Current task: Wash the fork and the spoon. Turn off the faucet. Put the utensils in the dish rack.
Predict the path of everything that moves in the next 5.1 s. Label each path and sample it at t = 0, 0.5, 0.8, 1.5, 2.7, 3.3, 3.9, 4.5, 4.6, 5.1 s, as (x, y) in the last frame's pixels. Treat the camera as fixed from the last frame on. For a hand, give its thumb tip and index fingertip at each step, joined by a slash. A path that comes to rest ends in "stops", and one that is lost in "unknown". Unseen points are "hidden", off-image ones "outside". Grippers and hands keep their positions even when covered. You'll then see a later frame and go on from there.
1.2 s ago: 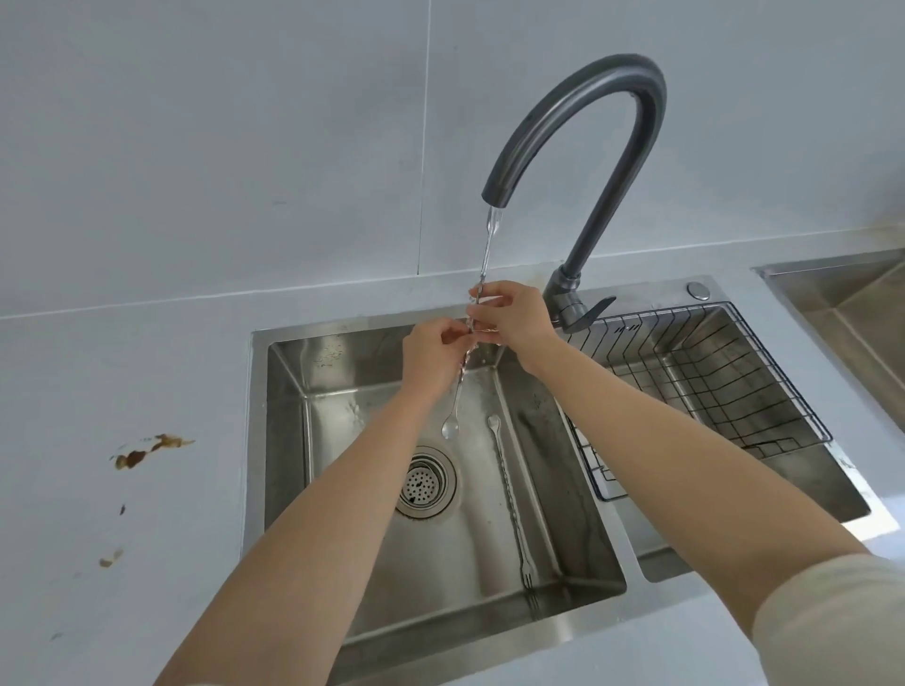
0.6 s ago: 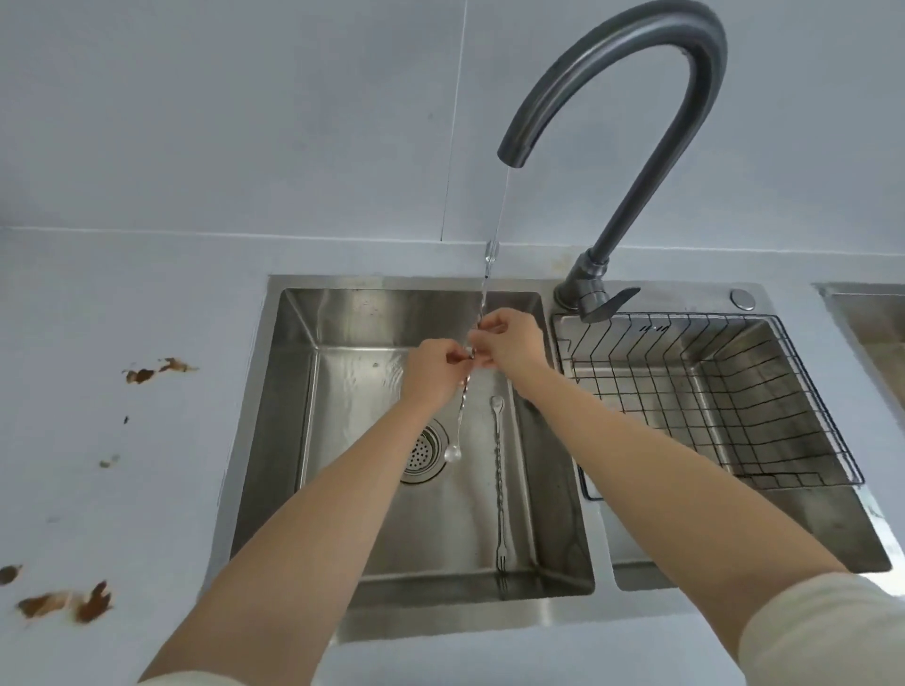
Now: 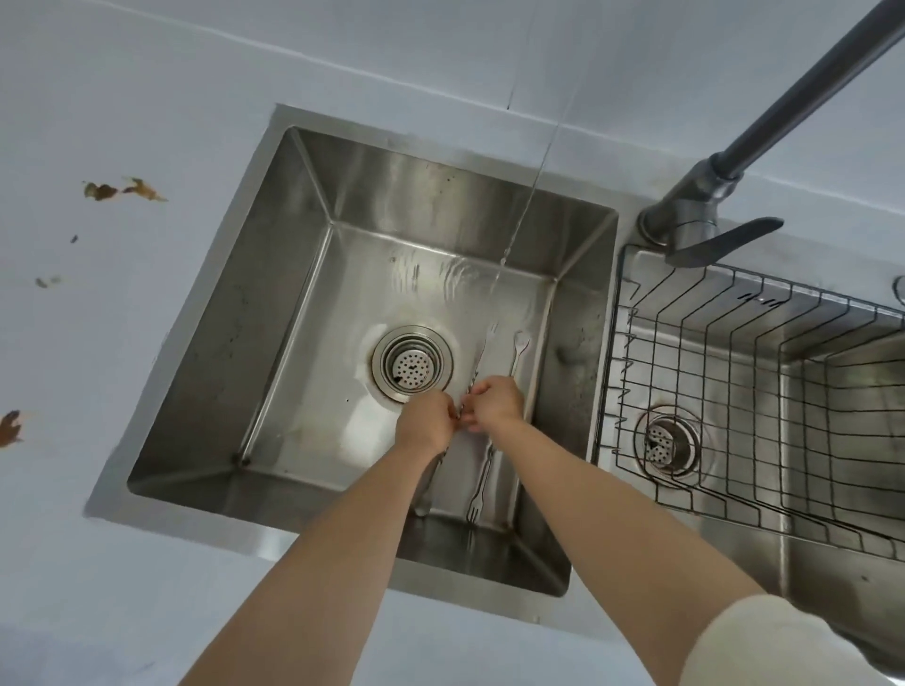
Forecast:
long twisted metal fork-spoon: (493, 436) (493, 436) (493, 436) (493, 436) (493, 436) (493, 436) (505, 423) (513, 340) (527, 325) (814, 305)
dark gray faucet lever: (725, 242) (725, 242) (725, 242) (726, 242) (722, 224) (729, 232) stops
left hand: (448, 418)/(453, 422) (443, 416)/(444, 421) (463, 390)/(456, 381) outside outside (480, 434)/(477, 439) (486, 435)/(493, 439) (496, 381)/(498, 382) (500, 359)/(507, 363) (720, 313)/(709, 312)
right hand: (470, 406)/(469, 405) (462, 418)/(459, 414) (477, 378)/(482, 365) (760, 216)/(753, 238) (715, 208)/(743, 190) (512, 382)/(508, 385) (516, 391)/(513, 389) (524, 324)/(534, 331) (542, 300)/(544, 302) (813, 300)/(836, 304)

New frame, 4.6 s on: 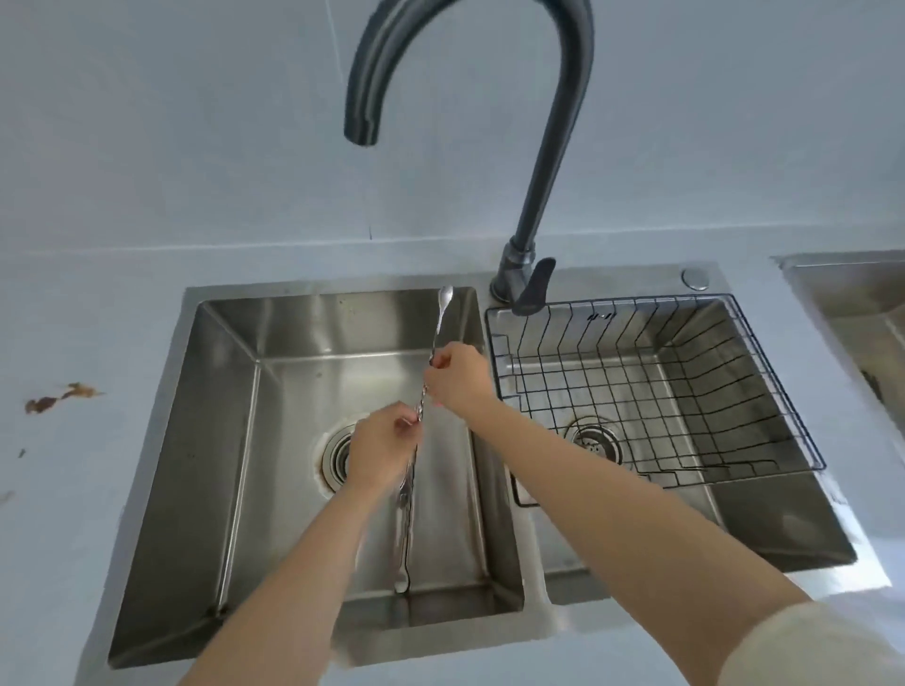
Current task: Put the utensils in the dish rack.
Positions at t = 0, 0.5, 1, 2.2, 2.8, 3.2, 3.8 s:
long twisted metal fork-spoon: (412, 502) (412, 502) (412, 502) (412, 502) (412, 502) (409, 483) (397, 463)
long twisted metal fork-spoon: (424, 395) (586, 322) (651, 416) (631, 442) stops
left hand: (416, 428)/(421, 429) (538, 345)/(535, 345) (620, 411)/(621, 415) (566, 368)/(549, 313) (392, 476)/(371, 466) (402, 506)/(400, 501) (389, 480)/(387, 477)
right hand: (430, 373)/(429, 374) (588, 318)/(594, 319) (669, 411)/(672, 409) (607, 332)/(656, 322) (401, 427)/(421, 410) (412, 466)/(416, 472) (401, 441)/(404, 454)

